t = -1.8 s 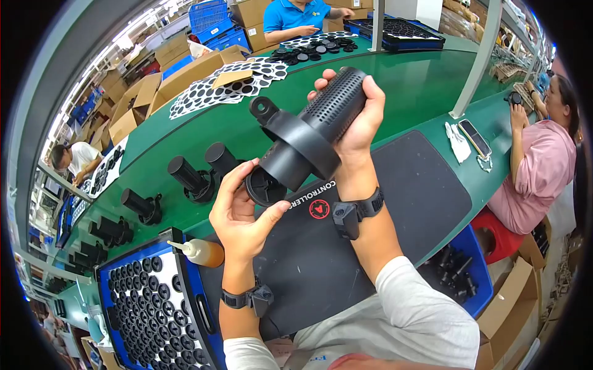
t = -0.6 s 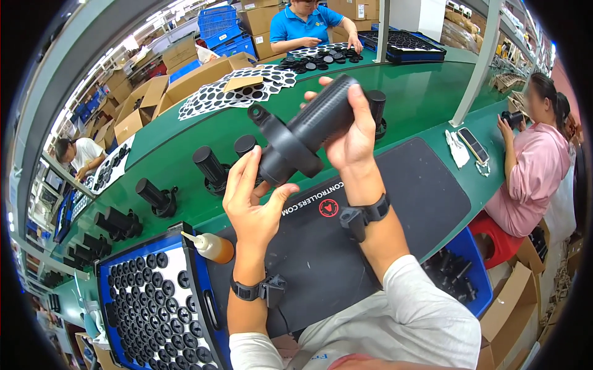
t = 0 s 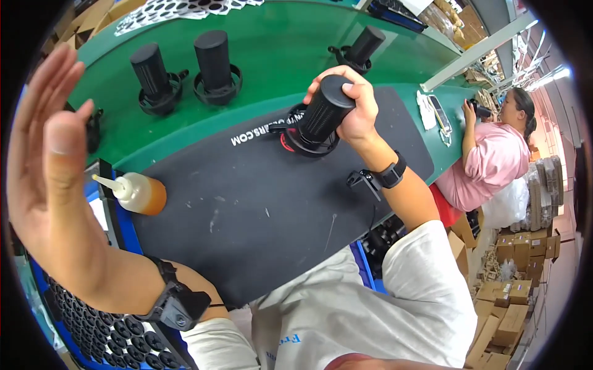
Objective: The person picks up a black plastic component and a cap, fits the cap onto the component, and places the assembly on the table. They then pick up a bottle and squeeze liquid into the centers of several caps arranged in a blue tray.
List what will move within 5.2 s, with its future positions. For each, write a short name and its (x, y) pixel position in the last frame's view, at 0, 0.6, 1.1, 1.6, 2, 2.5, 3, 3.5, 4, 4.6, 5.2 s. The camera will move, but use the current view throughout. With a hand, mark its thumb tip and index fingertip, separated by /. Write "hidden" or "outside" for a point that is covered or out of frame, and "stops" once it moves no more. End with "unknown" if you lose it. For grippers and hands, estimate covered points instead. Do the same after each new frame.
black perforated cylinder with ring mount: (318, 116) (366, 53) stops
black perforated cylinder with ring mount: (215, 68) (215, 68) (280, 24) (314, 23) (315, 25) (354, 35) (324, 48) (330, 60) (339, 65) (294, 117) (317, 56)
round black plastic cap: (111, 246) (111, 246) (111, 246) (111, 246) (110, 241) (165, 160) (289, 79) (296, 85) (299, 89) hidden hidden
left hand: (68, 111)/(62, 58) (150, 65)/(106, 10) (335, 173)/(333, 86) (83, 225)/(74, 190) (118, 253)/(111, 227) (168, 181)/(175, 67) (309, 104)/(286, 38) (328, 127)/(279, 41) (327, 129)/(281, 51) (114, 105)/(99, 29) (160, 110)/(127, 48)
right hand: (352, 85)/(324, 80) (298, 11)/outside (259, 22)/outside outside (320, 1)/outside (391, 8)/outside (426, 20)/(399, 4) (454, 42)/(420, 6) (470, 71)/(449, 21) (322, 85)/(289, 80) (339, 21)/(332, 16)

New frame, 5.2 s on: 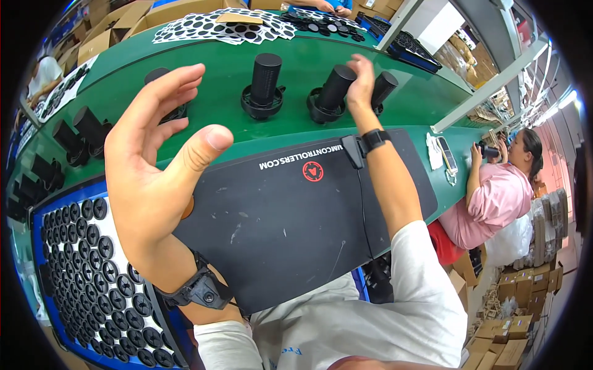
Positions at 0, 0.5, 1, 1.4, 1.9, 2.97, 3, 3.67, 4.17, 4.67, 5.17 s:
black perforated cylinder with ring mount: (263, 86) (284, 83) (397, 80) (413, 86) (410, 89) (403, 93) (403, 93) (396, 97) (391, 99) (386, 101) (383, 109)
round black plastic cap: (100, 208) (100, 208) (100, 208) (98, 206) (96, 207) (295, 119) (297, 118) (316, 123) (320, 124) (317, 126) (317, 135)
left hand: (230, 130)/(195, 70) (301, 142)/(286, 90) (89, 166)/(89, 171) (109, 217)/(94, 199) (104, 218)/(87, 202) (299, 140)/(294, 87) (300, 140)/(296, 87) (325, 155)/(306, 87) (332, 154)/(312, 90) (330, 154)/(311, 93) (329, 162)/(305, 100)
right hand: (358, 63)/(352, 58) (271, 78)/(287, 57) (363, 50)/(389, 41) (363, 55)/(387, 41) (354, 56)/(377, 36) (444, 84)/(417, 54) (444, 85)/(419, 54) unknown

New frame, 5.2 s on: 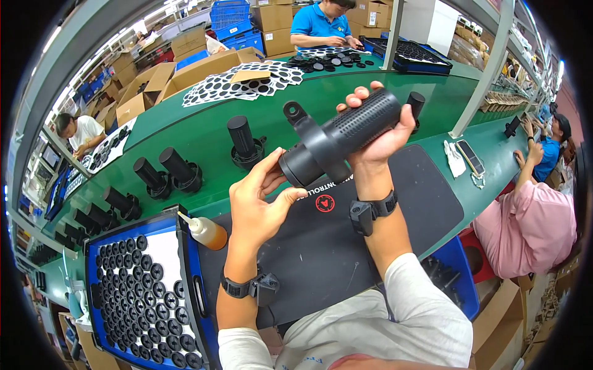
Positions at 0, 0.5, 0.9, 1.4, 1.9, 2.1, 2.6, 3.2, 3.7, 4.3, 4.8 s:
black perforated cylinder with ring mount: (339, 139) (318, 194) (339, 147) (376, 128) stops
black perforated cylinder with ring mount: (245, 142) (245, 142) (245, 142) (245, 142) (260, 138) (260, 136) (301, 143) (333, 136) (352, 132) (330, 120) (319, 128)
round black plastic cap: hidden hidden hidden hidden hidden hidden hidden (152, 266) (195, 184) (269, 161) (273, 165)
left hand: (304, 190)/(278, 149) (212, 192)/(190, 150) (221, 216)/(191, 163) (228, 206)/(200, 160) (226, 208)/(207, 165) (233, 204)/(218, 165) (251, 215)/(238, 174) (159, 278)/(152, 257) (203, 198)/(194, 162) (262, 161)/(265, 137) (283, 171)/(265, 142)
right hand: (408, 106)/(372, 83) (338, 163)/(317, 163) (360, 112)/(343, 112) (356, 93)/(359, 84) (254, 136)/(265, 113) (259, 130)/(271, 104) (325, 92)/(330, 77) (342, 90)/(341, 72) (377, 84)/(352, 71) (371, 89)/(340, 80) (385, 96)/(351, 76)

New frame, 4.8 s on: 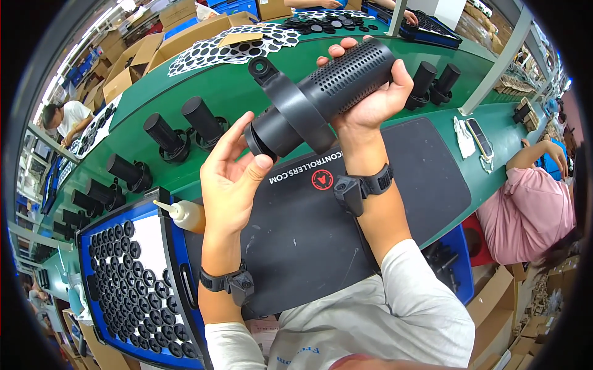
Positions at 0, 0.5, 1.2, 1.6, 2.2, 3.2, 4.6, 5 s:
black perforated cylinder with ring mount: (320, 100) (323, 104) (286, 170) (349, 98) (367, 83) stops
black perforated cylinder with ring mount: (205, 122) (205, 122) (205, 122) (205, 122) (214, 133) (293, 109) (330, 92) (330, 86)
round black plastic cap: hidden hidden hidden hidden (124, 290) hidden (267, 152) (264, 146)
left hand: (270, 153)/(249, 113) (260, 146)/(260, 118) (117, 192)/(126, 148) (114, 182)/(117, 146) (135, 169)/(103, 136) (169, 270)/(160, 253) (293, 169)/(245, 118) (287, 171)/(252, 116)
right hand: (405, 61)/(361, 33) (427, 79)/(375, 34) (310, 135)/(289, 137) (370, 66)/(366, 61) (235, 103)/(248, 71) (328, 59)/(330, 23) (395, 50)/(355, 36) (399, 50)/(361, 36)

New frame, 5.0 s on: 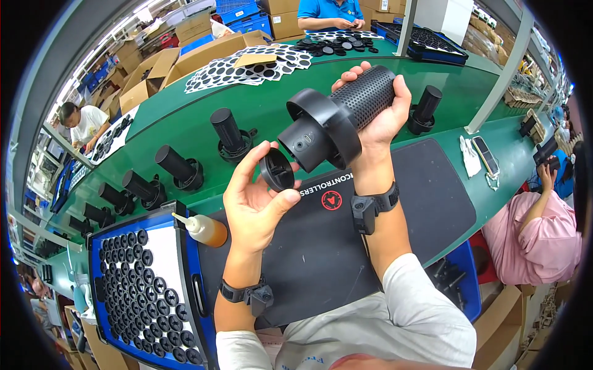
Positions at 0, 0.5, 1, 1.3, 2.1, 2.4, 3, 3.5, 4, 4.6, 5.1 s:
black perforated cylinder with ring mount: (335, 118) (339, 124) (326, 126) (320, 128) (309, 207) (352, 116) hidden hidden hidden hidden hidden
black perforated cylinder with ring mount: (231, 135) (231, 135) (231, 135) (231, 135) (231, 135) (231, 135) (236, 144) (296, 125) (332, 112) (340, 116) (375, 123)
round black plastic cap: hidden hidden hidden hidden hidden hidden (167, 235) hidden hidden (165, 231) (142, 168)
left hand: (297, 193)/(266, 143) (290, 188)/(253, 147) (294, 187)/(257, 149) (291, 184)/(256, 147) (167, 187)/(144, 152) (204, 211)/(177, 164) (309, 193)/(291, 159) (261, 278)/(252, 213) (162, 220)/(163, 220) (163, 220)/(165, 224) (125, 172)/(142, 157)
right hand: (400, 79)/(365, 66) (402, 85)/(371, 64) (395, 87)/(366, 66) (389, 86)/(360, 66) (340, 172)/(318, 174) (381, 82)/(370, 83) (255, 114)/(263, 95) (329, 84)/(331, 71) (345, 80)/(339, 66) (342, 83)/(340, 69) (388, 70)/(363, 61)

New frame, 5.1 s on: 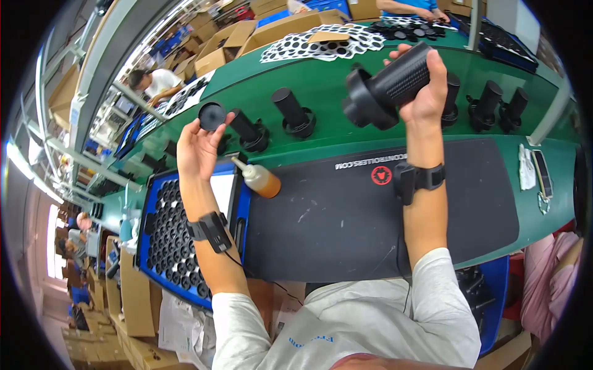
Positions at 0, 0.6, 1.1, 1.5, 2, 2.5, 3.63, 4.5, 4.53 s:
black perforated cylinder with ring mount: (387, 88) (383, 90) (385, 93) (375, 104) (370, 122) (367, 125) (394, 106) hidden hidden
black perforated cylinder with ring mount: (293, 112) (293, 112) (293, 112) (293, 112) (293, 112) (293, 112) (293, 112) (274, 120) (278, 117)
round black plastic cap: (212, 117) (328, 119) (334, 127) (337, 134) (344, 145) (339, 143) hidden hidden hidden
left hand: (197, 120)/(214, 111) (311, 118)/(326, 99) (332, 131)/(339, 107) (326, 125)/(347, 125) (330, 124)/(356, 137) (324, 121)/(355, 136) (275, 140)/(289, 119) (332, 235)/(343, 197) (336, 233)/(345, 195)
right hand: (433, 54)/(412, 45) (447, 67)/(417, 52) (464, 74)/(430, 48) (474, 84)/(426, 44) (494, 134)/(440, 53) (493, 130)/(448, 59) (427, 79)/(412, 78) (330, 91)/(339, 70) (336, 84)/(347, 63)

